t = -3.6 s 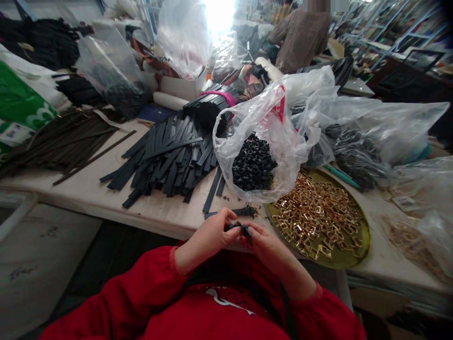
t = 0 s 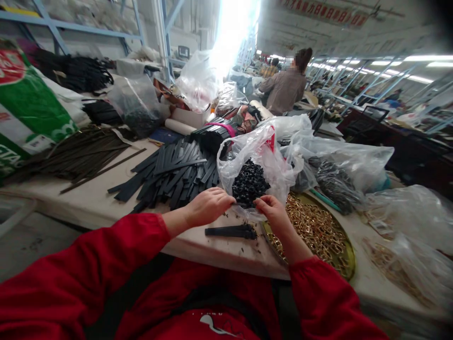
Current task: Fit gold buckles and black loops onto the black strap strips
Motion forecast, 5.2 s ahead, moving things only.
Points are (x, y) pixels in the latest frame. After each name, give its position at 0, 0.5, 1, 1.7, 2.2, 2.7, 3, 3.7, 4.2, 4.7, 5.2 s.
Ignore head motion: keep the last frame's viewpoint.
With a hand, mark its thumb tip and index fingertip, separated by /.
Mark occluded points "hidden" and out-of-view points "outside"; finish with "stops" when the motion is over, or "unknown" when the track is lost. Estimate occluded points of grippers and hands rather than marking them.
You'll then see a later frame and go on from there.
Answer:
black strap strip: (231, 201) (224, 248) (242, 228) (247, 255) (251, 235) (253, 228) (238, 253) (246, 238) (248, 244) (249, 242) (253, 253)
gold buckle: hidden hidden hidden hidden hidden (264, 228) (256, 233) (261, 248) (260, 236) (248, 247) (245, 255)
small black loop: (256, 202) (252, 214) (250, 226) hidden hidden hidden hidden hidden hidden hidden hidden
left hand: (230, 205)/(234, 206) (243, 220)/(247, 221) (244, 231)/(241, 240) (247, 266)/(250, 250) (250, 238)/(246, 247) (267, 226)/(259, 234) (260, 237)/(251, 244) (247, 251)/(244, 258) (251, 250)/(250, 256) (249, 249)/(244, 255) (250, 262)/(241, 264)
right hand: (256, 200)/(256, 200) (255, 210)/(253, 214) (255, 226)/(254, 222) (247, 264)/(250, 251) (275, 221)/(274, 223) (267, 228)/(264, 231) (259, 239)/(252, 239) (260, 252)/(261, 246) (261, 239)/(261, 238) (256, 242)/(252, 247) (252, 259)/(253, 262)

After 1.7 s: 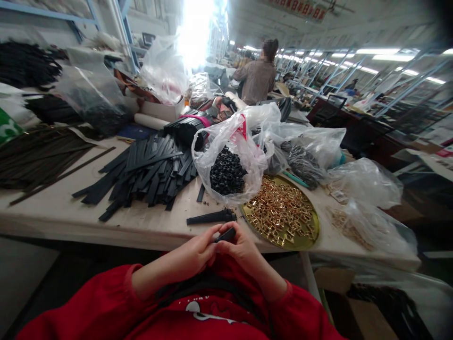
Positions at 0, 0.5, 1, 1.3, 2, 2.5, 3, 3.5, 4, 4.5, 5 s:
black strap strip: (224, 236) (228, 217) (229, 210) (217, 234) (222, 221) (225, 225) (227, 223) (228, 233) (212, 203) (214, 195) (218, 219)
gold buckle: hidden hidden (239, 210) (231, 215) (234, 226) (234, 216) (224, 228) (219, 234) hidden hidden hidden
small black loop: hidden hidden hidden hidden hidden hidden hidden hidden hidden (222, 191) (218, 220)
left hand: (221, 243)/(226, 230) (225, 219)/(222, 228) (239, 207)/(233, 215) (233, 217)/(226, 225) (221, 230)/(221, 238) (226, 230)/(226, 236) (224, 229)/(220, 236) (224, 240)/(217, 243) (211, 205)/(213, 206) (216, 196)/(217, 202) (217, 227)/(223, 216)
right hand: (222, 242)/(226, 231) (252, 203)/(251, 206) (241, 209)/(240, 212) (234, 220)/(229, 221) (232, 229)/(234, 224) (234, 218)/(235, 218) (231, 223)/(228, 228) (225, 236)/(227, 239) (223, 186)/(221, 185) (224, 189)/(226, 194) (224, 219)/(223, 217)

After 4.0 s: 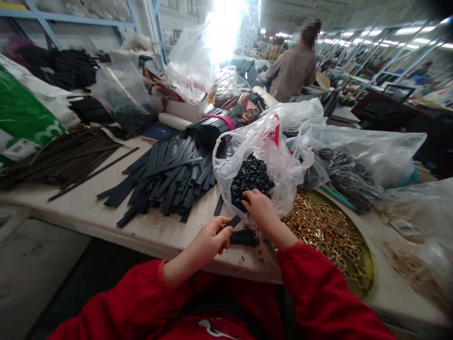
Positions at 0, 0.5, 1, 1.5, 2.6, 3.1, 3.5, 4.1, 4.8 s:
black strap strip: (232, 224) (234, 219) (244, 292) (236, 309) (243, 287) (243, 299) (220, 248) (215, 231) (215, 231)
black strap strip: (173, 165) (173, 165) (173, 165) (173, 165) (173, 165) (173, 165) (173, 165) (191, 159) (222, 246)
small black loop: hidden (246, 212) (240, 256) (245, 277) hidden hidden hidden hidden hidden
left hand: (232, 229)/(233, 228) (238, 220)/(238, 225) (239, 265)/(247, 248) (241, 274)/(233, 264) (243, 294)/(247, 291) (242, 278)/(238, 291) (220, 220)/(218, 220) (184, 166)/(182, 164) (236, 229)/(236, 225)
right hand: (246, 200)/(243, 198) (250, 212)/(250, 216) (249, 259)/(246, 251) (248, 281)/(241, 274) (244, 284)/(241, 285) (246, 273)/(243, 270) (240, 228)/(238, 229) (259, 210)/(256, 204) (252, 197)/(253, 199)

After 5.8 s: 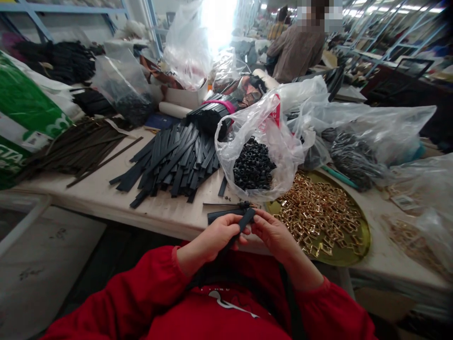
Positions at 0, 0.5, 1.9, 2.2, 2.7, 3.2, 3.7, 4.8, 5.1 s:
black strap strip: (241, 225) (243, 217) (251, 204) (244, 204) (252, 209) (240, 210) (240, 221) (248, 228) (246, 231)
gold buckle: hidden hidden (261, 211) (249, 207) (249, 215) (249, 224) (245, 235) (241, 231) (243, 240)
left hand: (244, 228)/(249, 224) (242, 221)/(241, 227) (255, 215)/(253, 212) (246, 211)/(243, 213) (247, 215)/(243, 219) (244, 221)/(245, 223) (243, 236)/(241, 235) (245, 238)/(243, 240) (244, 241)/(239, 246)
right hand: (256, 216)/(253, 210) (255, 212)/(256, 212) (266, 207)/(263, 210) (248, 208)/(250, 210) (247, 211)/(250, 213) (249, 231)/(252, 225) (248, 235)/(249, 230) (248, 234)/(249, 236) (250, 235)/(247, 240)

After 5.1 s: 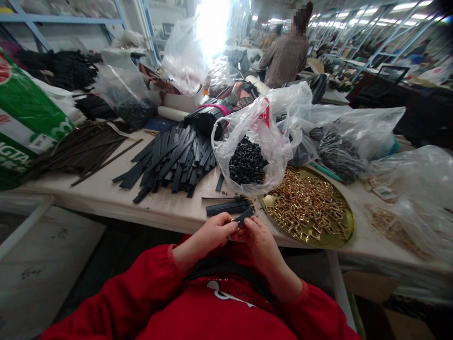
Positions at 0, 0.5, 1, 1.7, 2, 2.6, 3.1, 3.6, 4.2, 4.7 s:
black strap strip: (242, 218) (243, 219) (245, 220) (244, 218) (244, 220) (244, 217) (239, 221) (231, 221) (228, 207) (234, 215)
gold buckle: (239, 224) (240, 226) (238, 221) (238, 226) (239, 228) (237, 227) (255, 214) (242, 228) (246, 219) (251, 204)
left hand: (240, 225)/(235, 230) (241, 226)/(237, 233) (240, 225)/(237, 230) (242, 225)/(239, 233) (242, 227)/(239, 237) (242, 226)/(239, 235) (231, 227)/(228, 235) (224, 223)/(217, 220) (220, 215)/(220, 224) (225, 221)/(225, 233)
right hand: (245, 219)/(242, 225) (243, 223)/(242, 224) (244, 224)/(245, 223) (242, 223)/(243, 223) (243, 223)/(242, 225) (239, 228)/(238, 223) (259, 216)/(257, 213) (244, 230)/(242, 237) (250, 219)/(244, 217) (252, 206)/(246, 203)

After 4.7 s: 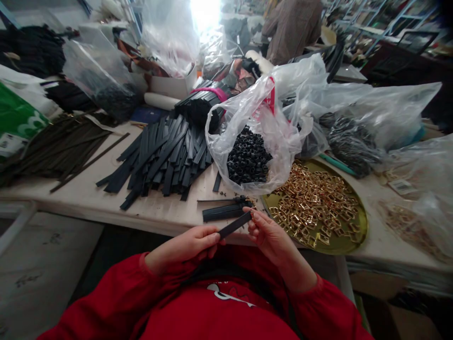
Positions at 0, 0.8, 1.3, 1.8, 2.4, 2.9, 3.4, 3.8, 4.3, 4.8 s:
black strap strip: (233, 227) (244, 224) (244, 227) (243, 221) (233, 192) (233, 206) (236, 225) (232, 224) (230, 222) (237, 240)
gold buckle: (252, 212) (236, 225) (238, 235) (232, 222) hidden hidden hidden hidden hidden hidden
small black loop: hidden hidden hidden hidden hidden (243, 201) (239, 226) (240, 227) (242, 222) hidden
left hand: (222, 235)/(223, 246) (236, 235)/(235, 240) (240, 238)/(237, 249) (239, 227)/(231, 232) (230, 195)/(232, 197) (234, 208)/(235, 214) (235, 231)/(240, 218) (237, 226)/(233, 216) (228, 230)/(229, 227) (240, 249)/(249, 237)
right hand: (254, 216)/(246, 210) (238, 230)/(234, 225) (246, 233)/(244, 238) (242, 226)/(241, 228) (252, 168)/(252, 170) (248, 198)/(247, 201) (249, 220)/(245, 220) (242, 224)/(237, 225) (243, 215)/(249, 222) (242, 237)/(243, 238)

